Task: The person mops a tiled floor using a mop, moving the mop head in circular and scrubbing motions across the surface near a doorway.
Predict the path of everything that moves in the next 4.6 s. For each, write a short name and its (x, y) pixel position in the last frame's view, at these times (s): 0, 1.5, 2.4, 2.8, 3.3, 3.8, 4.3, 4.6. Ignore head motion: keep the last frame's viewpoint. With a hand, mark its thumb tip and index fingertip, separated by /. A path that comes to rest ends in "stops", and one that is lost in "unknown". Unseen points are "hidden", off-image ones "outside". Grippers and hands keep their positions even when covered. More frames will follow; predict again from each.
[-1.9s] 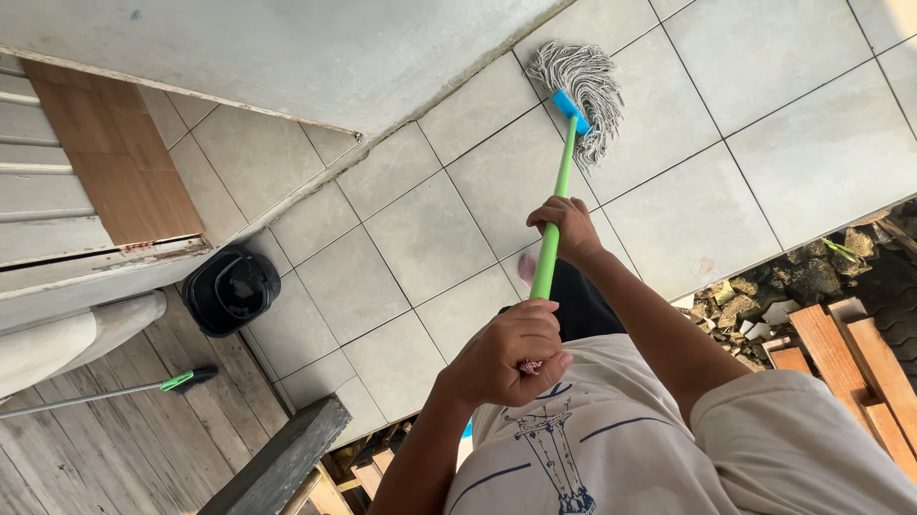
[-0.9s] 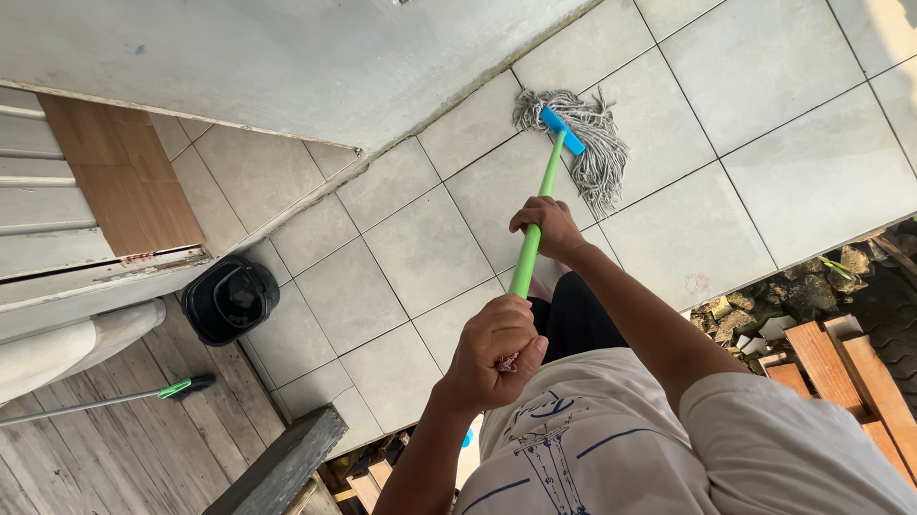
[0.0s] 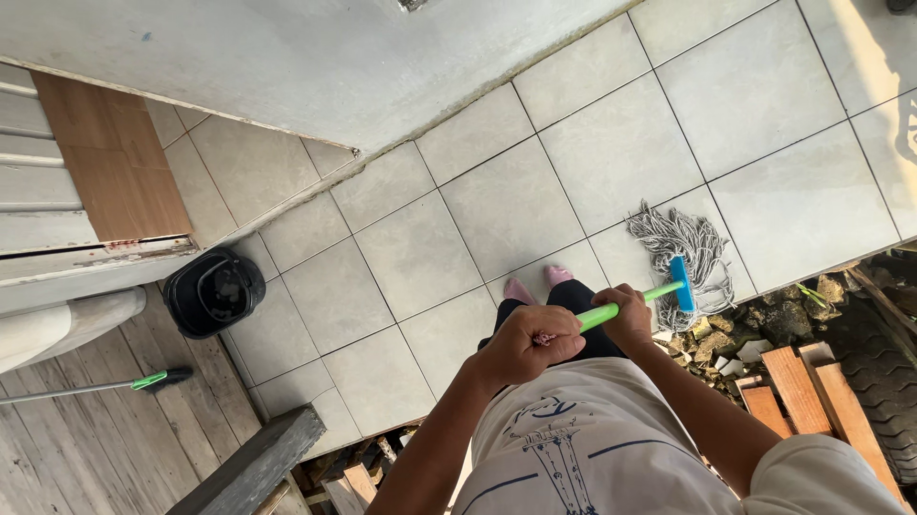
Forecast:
green-handled string mop: (652, 293) (425, 289) (365, 371) (354, 327) (354, 419) (328, 345) (484, 244) (425, 266)
left hand: (582, 346)/(569, 349) (438, 472)/(425, 491) outside (368, 491)/outside outside (361, 510)/outside (446, 382)/(426, 394) (363, 411)/(355, 430)
right hand: (601, 307)/(595, 303) (460, 332)/(457, 337) (428, 399)/(429, 408) (404, 354)/(398, 353) (420, 438)/(418, 448) (382, 367)/(385, 369) (497, 270)/(495, 271) (443, 295)/(439, 299)

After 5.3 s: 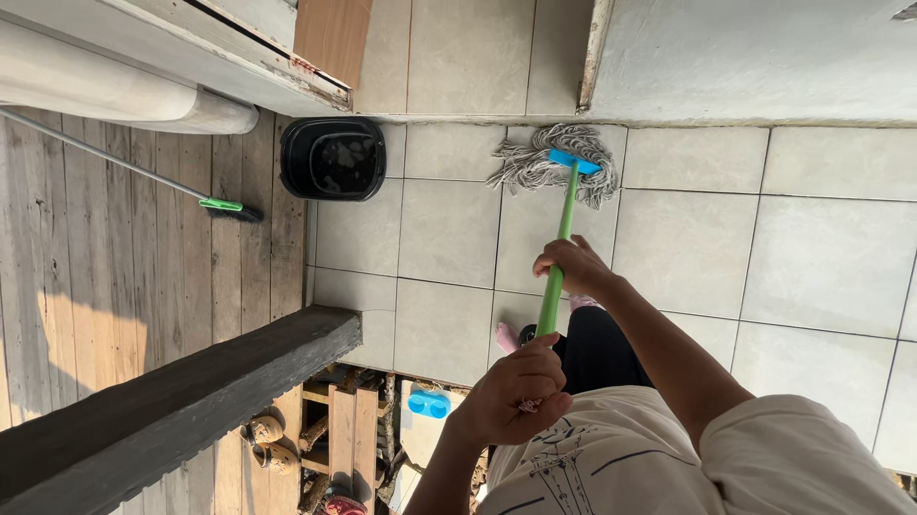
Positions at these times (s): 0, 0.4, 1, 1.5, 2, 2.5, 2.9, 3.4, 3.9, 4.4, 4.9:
green-handled string mop: (567, 215) (692, 217) (644, 337) (780, 391) (715, 397) (723, 354) (556, 287) (627, 330) (594, 354) (391, 369) outside
left hand: (568, 399)/(545, 407) (615, 346)/(576, 342) (572, 429)/(541, 408) (694, 426)/(665, 409) (684, 460)/(652, 439) (601, 426)/(582, 422) (518, 464)/(491, 472) (561, 483)/(547, 482) (492, 462)/(487, 474) outside outside
right hand: (545, 270)/(543, 276) (629, 253)/(624, 252) (577, 334)/(576, 330) (689, 367)/(687, 362) (622, 371)/(623, 366) (631, 349)/(626, 343) (511, 328)/(505, 326) (589, 352)/(584, 351) (560, 369)/(554, 370) (431, 401)/(427, 405) outside

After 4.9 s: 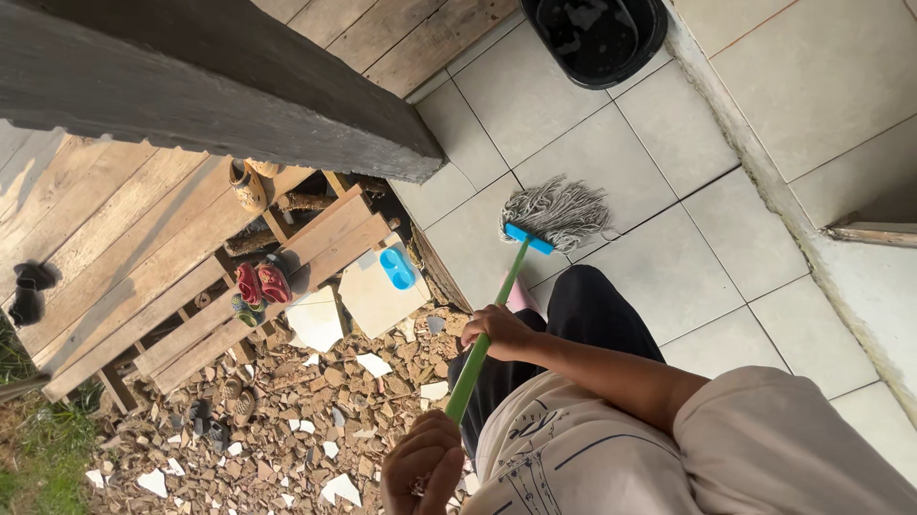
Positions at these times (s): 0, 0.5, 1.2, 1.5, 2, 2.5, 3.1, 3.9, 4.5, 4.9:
green-handled string mop: (509, 282) (571, 243) (644, 173) (578, 201) (604, 187) (610, 103) (654, 167) (642, 197) (611, 157) (616, 163)
left hand: (461, 449)/(462, 467) (573, 416)/(546, 417) (604, 313)/(601, 328) (616, 349)/(592, 364) (625, 344)/(598, 351) (639, 199)/(631, 210) (688, 291)/(664, 305) (686, 324)/(660, 341) (657, 278)/(648, 296) (667, 269)/(657, 287)
right hand: (473, 342)/(470, 343) (540, 297)/(539, 299) (603, 244)/(591, 242) (553, 270)/(551, 269) (584, 258)/(580, 257) (613, 165)/(603, 149) (653, 230)/(645, 219) (639, 256)/(632, 247) (613, 219)/(607, 212) (624, 219)/(617, 215)

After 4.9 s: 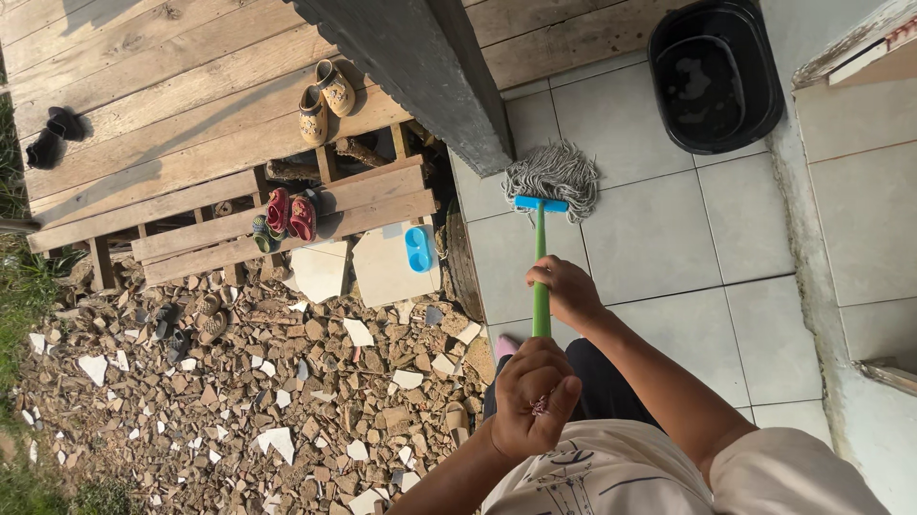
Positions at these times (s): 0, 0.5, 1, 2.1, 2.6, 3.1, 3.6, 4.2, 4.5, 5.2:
green-handled string mop: (540, 243) (549, 231) (559, 202) (498, 263) (514, 334) (499, 292) (615, 311) (595, 319) (477, 354) (642, 284)
left hand: (576, 378)/(564, 393) (581, 360)/(572, 372) (590, 333)/(576, 342) (526, 415)/(513, 430) (496, 465)/(484, 486) (538, 455)/(508, 469) (625, 484)/(588, 476) (517, 437)/(513, 456) outside (605, 414)/(587, 423)
right hand: (539, 286)/(533, 281) (551, 274)/(545, 268) (560, 247)/(553, 241) (500, 311)/(497, 309) (500, 376)/(501, 376) (497, 333)/(495, 331) (580, 342)/(591, 340) (540, 356)/(543, 352) (456, 404)/(461, 398) (595, 320)/(601, 319)

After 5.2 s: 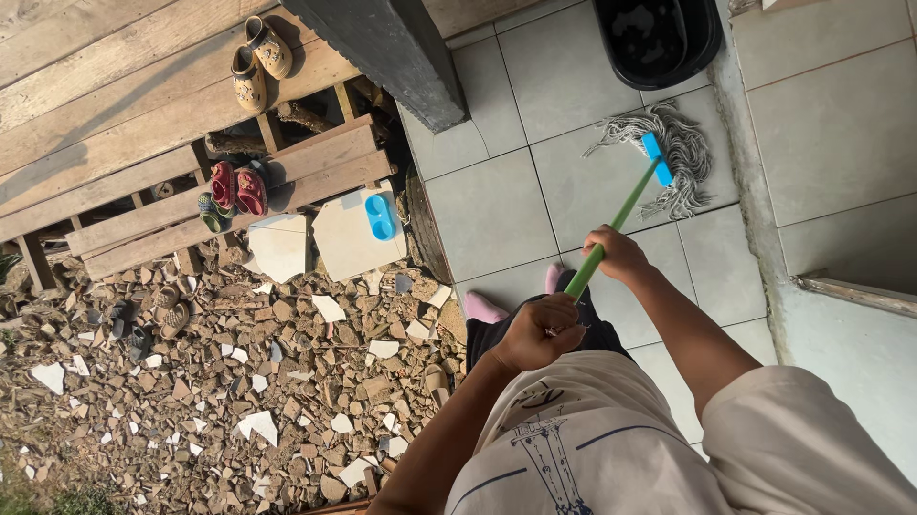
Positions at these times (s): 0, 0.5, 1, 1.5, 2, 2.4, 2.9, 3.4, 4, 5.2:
green-handled string mop: (626, 209) (498, 255) (535, 245) (616, 194) (469, 247) (586, 230) (552, 244) (472, 270) (635, 231) (675, 301)
left hand: (579, 335)/(561, 344) (491, 404)/(471, 420) (526, 409)/(497, 412) (561, 322)/(542, 333) (500, 411)/(480, 425) (548, 373)/(519, 380) (502, 384)/(474, 398) (502, 430)/(466, 438) (591, 349)/(568, 356) (627, 424)/(599, 431)
right hand: (580, 252)/(587, 252) (475, 305)/(474, 303) (510, 291)/(512, 288) (575, 235)/(574, 234) (459, 297)/(458, 296) (551, 269)/(551, 266) (513, 288)/(512, 285) (451, 311)/(450, 309) (585, 274)/(583, 267) (614, 323)/(613, 322)

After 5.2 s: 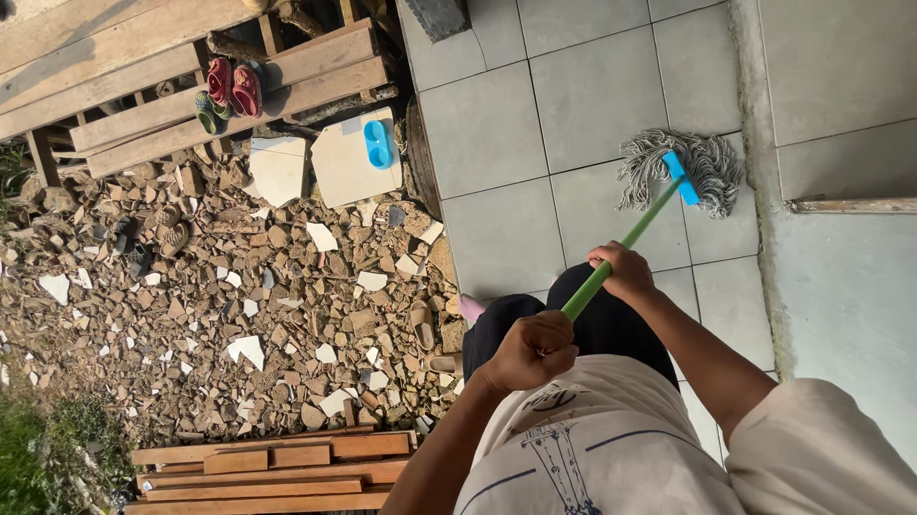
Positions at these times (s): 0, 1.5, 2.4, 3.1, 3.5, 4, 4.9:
green-handled string mop: (640, 226) (502, 247) (499, 184) (542, 208) (566, 215) (667, 239) (524, 247)
left hand: (573, 354)/(543, 362) (520, 429)/(491, 445) (537, 356)/(507, 371) (541, 371)/(505, 381) (549, 369)/(510, 382) (593, 337)/(574, 349) (494, 419)/(448, 419)
right hand: (588, 260)/(588, 259) (495, 310)/(493, 309) (494, 247)/(493, 246) (518, 259)/(518, 258) (527, 262)/(527, 261) (600, 270)/(599, 268) (494, 287)/(494, 286)

